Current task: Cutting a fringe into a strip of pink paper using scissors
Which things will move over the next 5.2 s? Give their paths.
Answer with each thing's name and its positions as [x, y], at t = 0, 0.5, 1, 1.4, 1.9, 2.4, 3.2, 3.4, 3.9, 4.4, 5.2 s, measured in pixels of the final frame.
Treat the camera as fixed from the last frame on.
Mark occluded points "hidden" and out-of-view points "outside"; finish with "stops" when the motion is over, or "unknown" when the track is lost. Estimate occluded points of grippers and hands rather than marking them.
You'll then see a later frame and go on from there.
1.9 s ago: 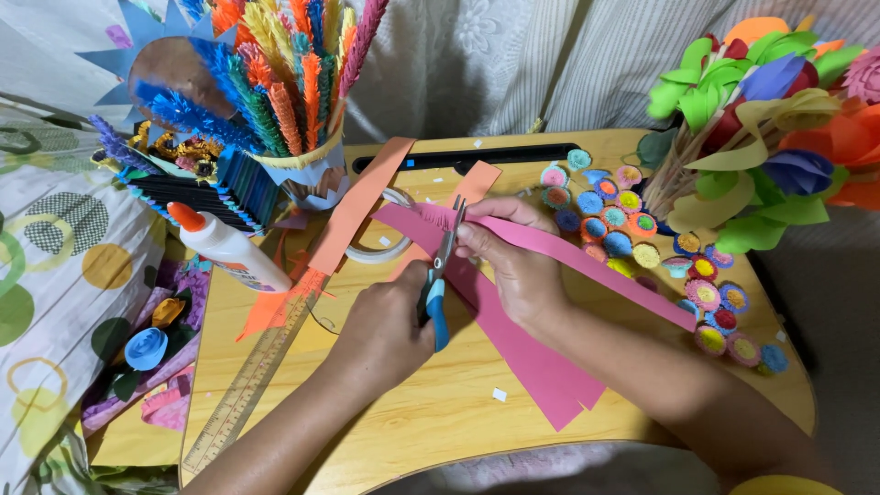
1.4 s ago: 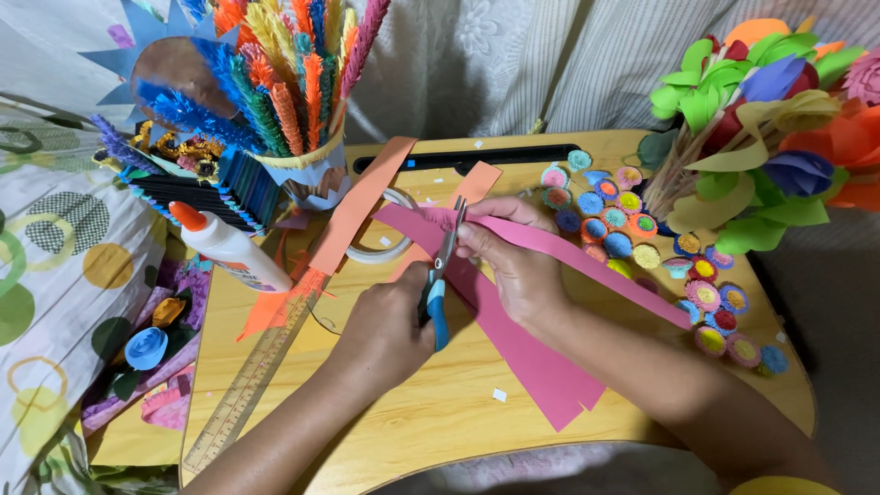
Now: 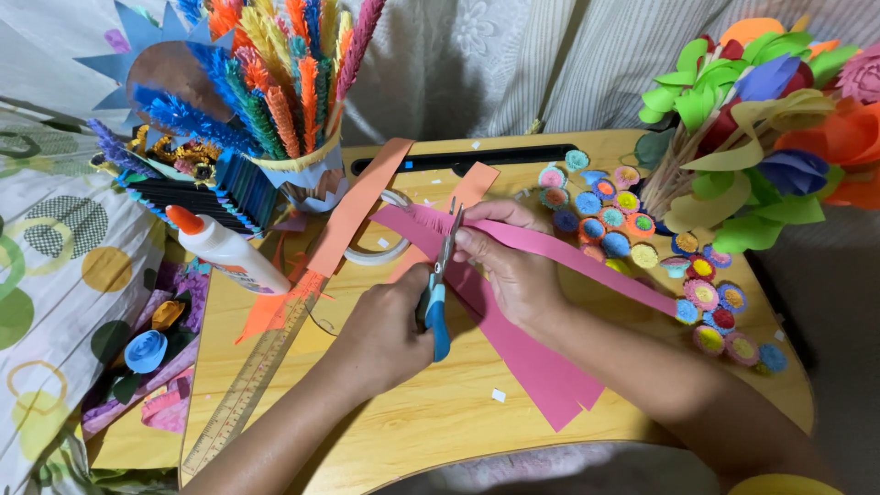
long pink fringed paper strip: [550, 247] [553, 250] [557, 253] [567, 255] [567, 256] [567, 255] [572, 259] [562, 253] [563, 255] [567, 258] [575, 259]

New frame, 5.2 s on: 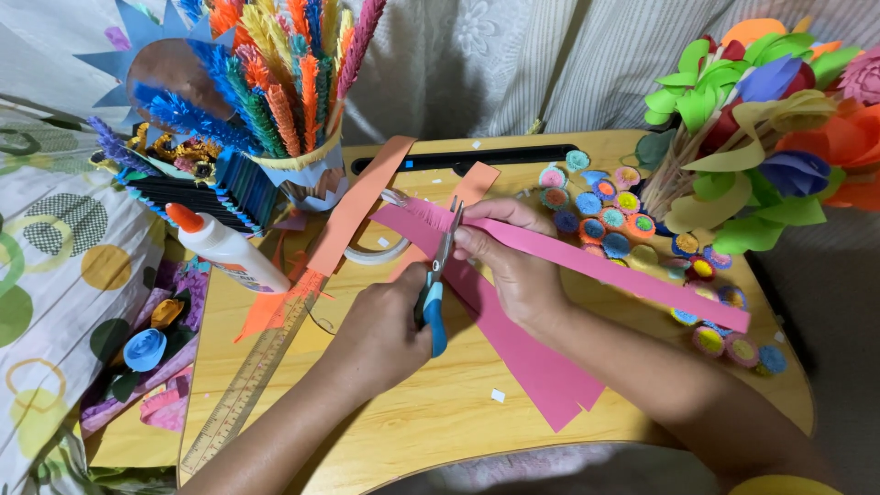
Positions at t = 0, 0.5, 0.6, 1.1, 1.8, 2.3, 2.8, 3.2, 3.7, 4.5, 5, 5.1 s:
long pink fringed paper strip: [575, 258] [573, 258] [578, 260] [579, 261] [591, 265] [588, 263] [584, 261] [583, 260] [583, 263] [594, 267] stops

